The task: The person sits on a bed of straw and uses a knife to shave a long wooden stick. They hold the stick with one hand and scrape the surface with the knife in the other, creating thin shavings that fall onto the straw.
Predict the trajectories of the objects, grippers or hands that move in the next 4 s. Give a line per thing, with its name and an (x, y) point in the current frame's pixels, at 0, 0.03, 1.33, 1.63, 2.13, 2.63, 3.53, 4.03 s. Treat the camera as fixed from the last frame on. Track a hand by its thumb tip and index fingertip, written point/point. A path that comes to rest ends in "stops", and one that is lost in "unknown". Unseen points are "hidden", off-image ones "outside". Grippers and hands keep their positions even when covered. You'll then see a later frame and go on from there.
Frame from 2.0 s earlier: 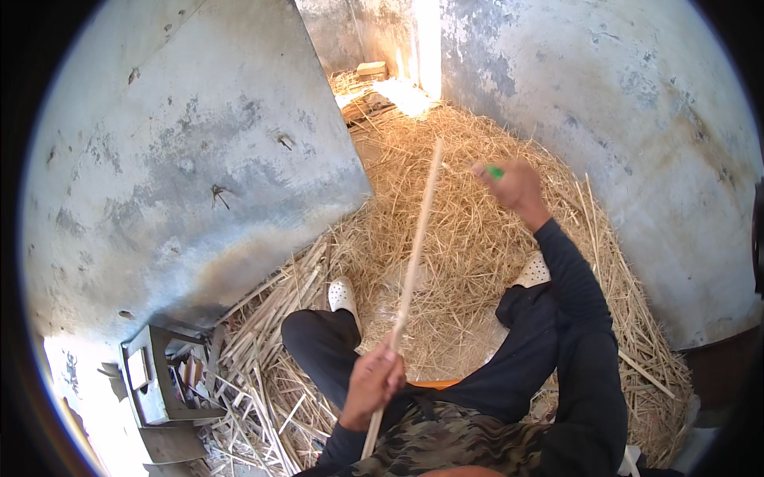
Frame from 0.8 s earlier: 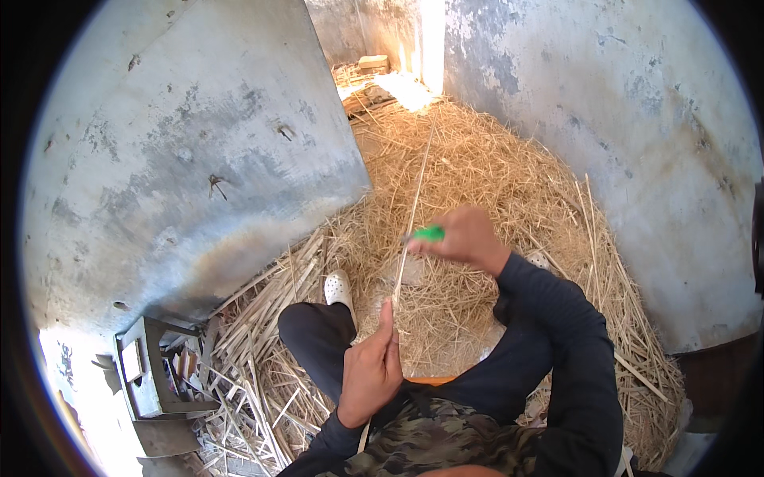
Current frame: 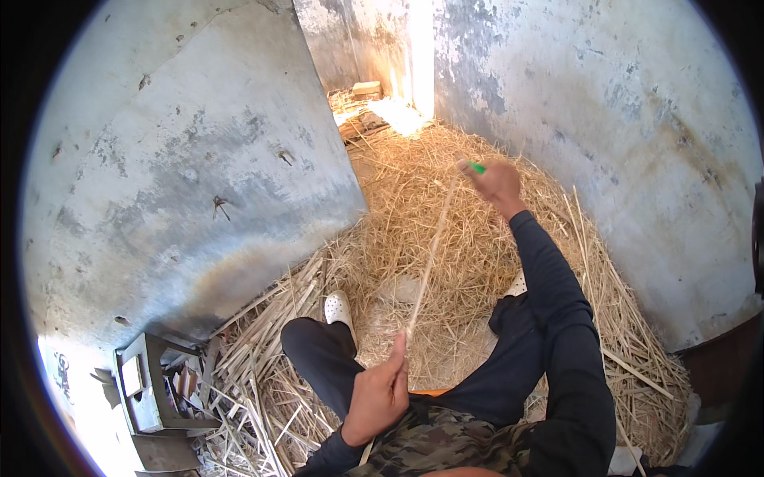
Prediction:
long pale wooden stick: (418, 310) (421, 312) (398, 286) (405, 289) (434, 305) (404, 281) (401, 286) (429, 304)
green utility knife: (476, 168) (487, 163) (427, 243) (441, 206) (512, 155) (428, 273) (431, 237) (481, 172)
left hand: (403, 368)/(401, 332) (405, 369)/(402, 334) (391, 325)/(396, 303) (392, 333)/(398, 308) (404, 362)/(416, 344) (388, 313)/(410, 313) (387, 317)/(406, 319) (411, 356)/(428, 360)
right hand: (460, 165)/(487, 183) (470, 160)/(495, 181) (412, 264)/(448, 243) (423, 220)/(460, 214) (492, 150)/(512, 174) (413, 297)/(446, 270) (408, 267)/(441, 252) (469, 169)/(488, 183)

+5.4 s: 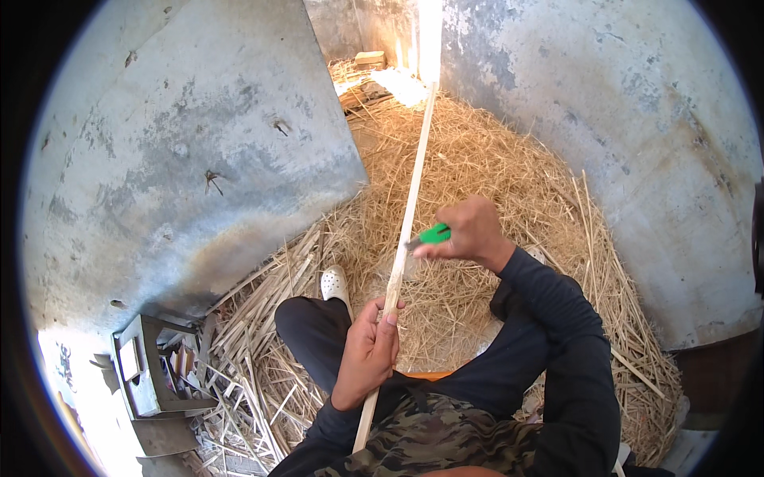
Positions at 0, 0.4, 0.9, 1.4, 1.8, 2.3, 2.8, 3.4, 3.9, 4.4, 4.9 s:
long pale wooden stick: (398, 268) (400, 269) (436, 291) (403, 265) (404, 265) (417, 276) (413, 275) (433, 305) (403, 271) (402, 274) (401, 277)
green utility knife: (433, 235) (430, 232) (507, 144) (452, 223) (429, 252) (459, 191) (448, 216) (533, 147) (439, 213) (422, 264) (427, 247)
left hand: (397, 317)/(406, 309) (396, 323)/(406, 316) (416, 355)/(425, 349) (397, 311)/(410, 306) (398, 313)/(408, 303) (406, 330)/(413, 321) (403, 337)/(412, 329) (409, 370)/(420, 368) (389, 307)/(406, 302) (391, 309)/(408, 307) (390, 314)/(408, 313)
right hand: (418, 243)/(455, 228) (416, 250)/(451, 235) (489, 139)/(513, 159) (437, 234)/(472, 226) (414, 259)/(454, 240) (434, 214)/(469, 212) (432, 233)/(468, 213) (512, 134)/(532, 163) (415, 242)/(453, 234) (409, 266)/(443, 250) (410, 271)/(443, 250)

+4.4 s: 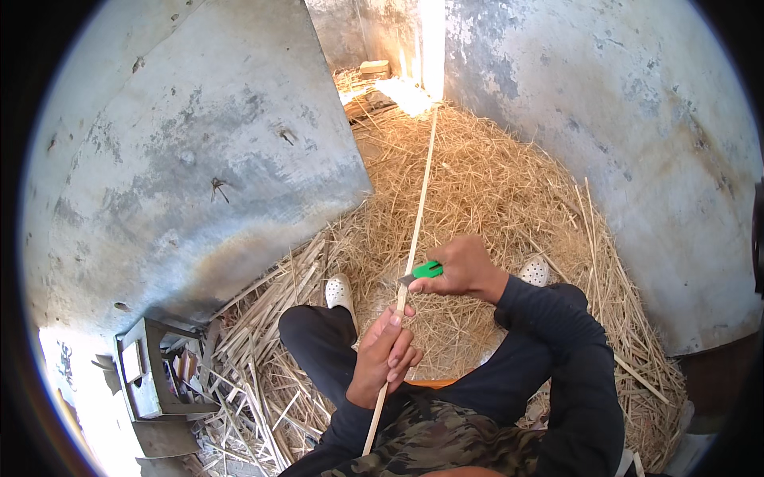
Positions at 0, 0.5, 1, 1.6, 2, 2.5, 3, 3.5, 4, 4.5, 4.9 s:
long pale wooden stick: (406, 280) (405, 283) (410, 297) (392, 295) (404, 284) (406, 282) (425, 295) (468, 321) (404, 277) (410, 283) (438, 303)
green utility knife: (426, 271) (431, 254) (440, 216) (472, 196) (434, 244) (431, 255) (472, 177) (533, 147) (433, 265) (448, 217) (502, 151)
left hand: (395, 315)/(412, 313) (394, 320)/(411, 319) (394, 342)/(411, 341) (387, 335)/(401, 331) (397, 325)/(411, 320) (398, 331)/(412, 328) (413, 355)/(423, 352) (422, 381)/(431, 378) (400, 326)/(408, 317) (404, 333)/(412, 323) (420, 368)/(426, 359)
right hand: (413, 273)/(447, 257) (414, 278)/(447, 257) (428, 224)/(462, 223) (456, 199)/(486, 211) (418, 260)/(452, 247) (418, 275)/(450, 253) (458, 183)/(485, 184) (515, 136)/(531, 167) (421, 275)/(458, 254) (429, 236)/(467, 223) (485, 151)/(508, 171)

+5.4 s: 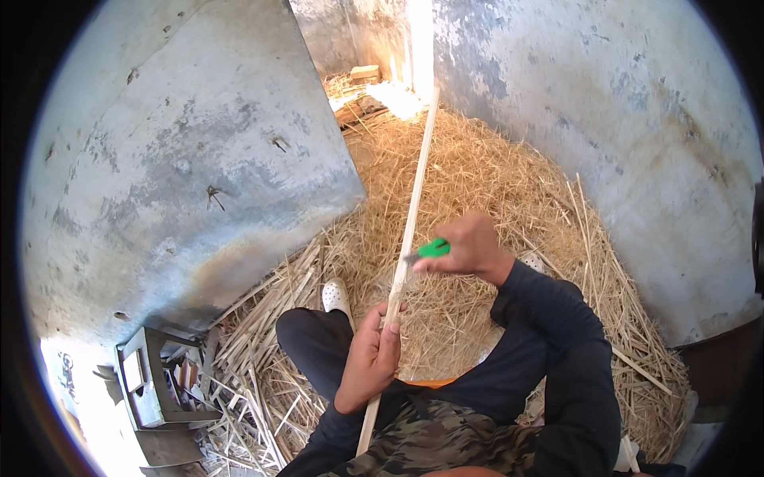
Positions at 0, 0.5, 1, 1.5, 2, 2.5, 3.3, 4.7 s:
long pale wooden stick: (401, 272) (404, 275) (409, 282) (397, 295) (402, 283) (399, 294) (424, 309) (418, 288)
green utility knife: (432, 249) (443, 213) (449, 200) (515, 164) (439, 218) (425, 260) (484, 164) (462, 183)
left hand: (399, 324)/(405, 309) (393, 324)/(409, 317) (403, 339)/(414, 333) (393, 347)/(403, 339) (399, 332)/(406, 314) (397, 344)/(404, 329) (410, 365)/(418, 350) (410, 348)/(402, 310)
right hand: (419, 260)/(454, 243) (421, 237)/(456, 230) (435, 207)/(470, 201) (494, 156)/(519, 180) (417, 242)/(452, 234) (415, 261)/(443, 253) (469, 162)/(497, 177) (439, 202)/(471, 207)

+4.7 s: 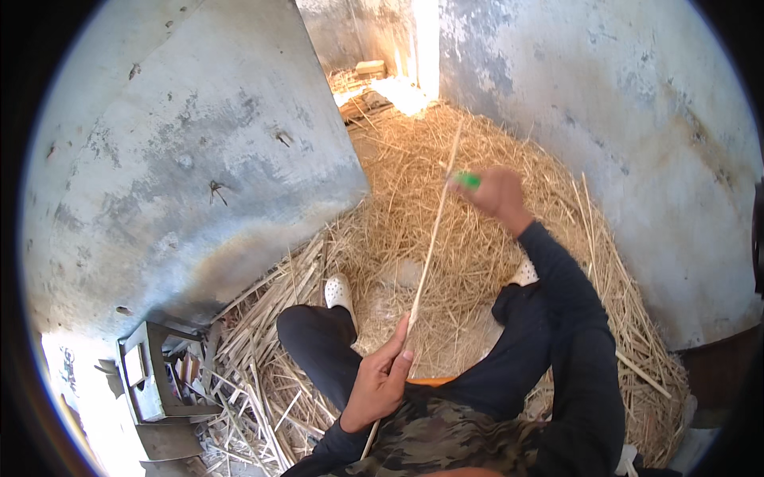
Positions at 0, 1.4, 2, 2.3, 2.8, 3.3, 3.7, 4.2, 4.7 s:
long pale wooden stick: (420, 287) (402, 282) (410, 275) (402, 278) (419, 290) (410, 294) (479, 337) (400, 280) (395, 285)
green utility knife: (467, 180) (466, 193) (439, 217) (428, 240) (458, 183) (439, 220) (435, 232) (430, 247) (416, 257)
left hand: (411, 348)/(404, 310) (395, 333)/(392, 302) (409, 326)/(399, 289) (403, 335)/(393, 296) (408, 353)/(405, 316) (405, 362)/(399, 326) (436, 406)/(441, 377) (395, 333)/(389, 298) (391, 337)/(384, 300)
right hand: (442, 199)/(476, 205) (450, 199)/(480, 207) (422, 236)/(452, 226) (414, 262)/(446, 244) (443, 192)/(471, 204) (428, 233)/(452, 230) (516, 128)/(528, 164) (413, 270)/(450, 251) (404, 268)/(443, 250)

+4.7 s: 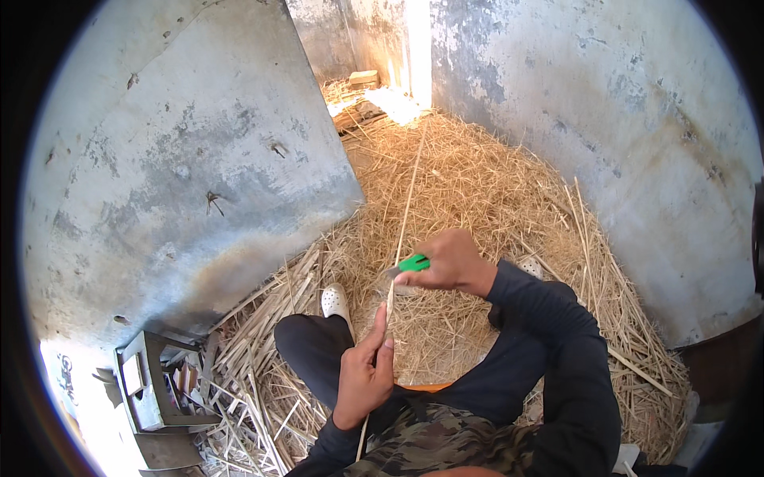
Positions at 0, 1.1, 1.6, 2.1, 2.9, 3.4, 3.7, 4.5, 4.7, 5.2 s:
long pale wooden stick: (392, 291) (389, 296) (403, 308) (422, 309) (394, 292) (394, 299) (394, 298) (388, 305) (396, 310) (388, 296)
green utility knife: (412, 264) (413, 260) (444, 197) (488, 158) (421, 247) (419, 255) (421, 248) (416, 254) (436, 208) (418, 243)
left hand: (389, 342)/(381, 306) (386, 350)/(383, 312) (394, 364)/(392, 326) (405, 378)/(404, 344) (393, 343)/(383, 310) (394, 352)/(386, 318) (391, 352)/(386, 314) (387, 349)/(384, 311) (388, 353)/(385, 315) (385, 344)/(381, 304)
right hand: (400, 274)/(438, 257) (399, 278)/(432, 263) (424, 207)/(457, 213) (474, 150)/(499, 174) (405, 270)/(442, 253) (403, 267)/(440, 260) (405, 265)/(445, 258) (401, 270)/(434, 258) (413, 229)/(448, 233) (402, 260)/(440, 246)

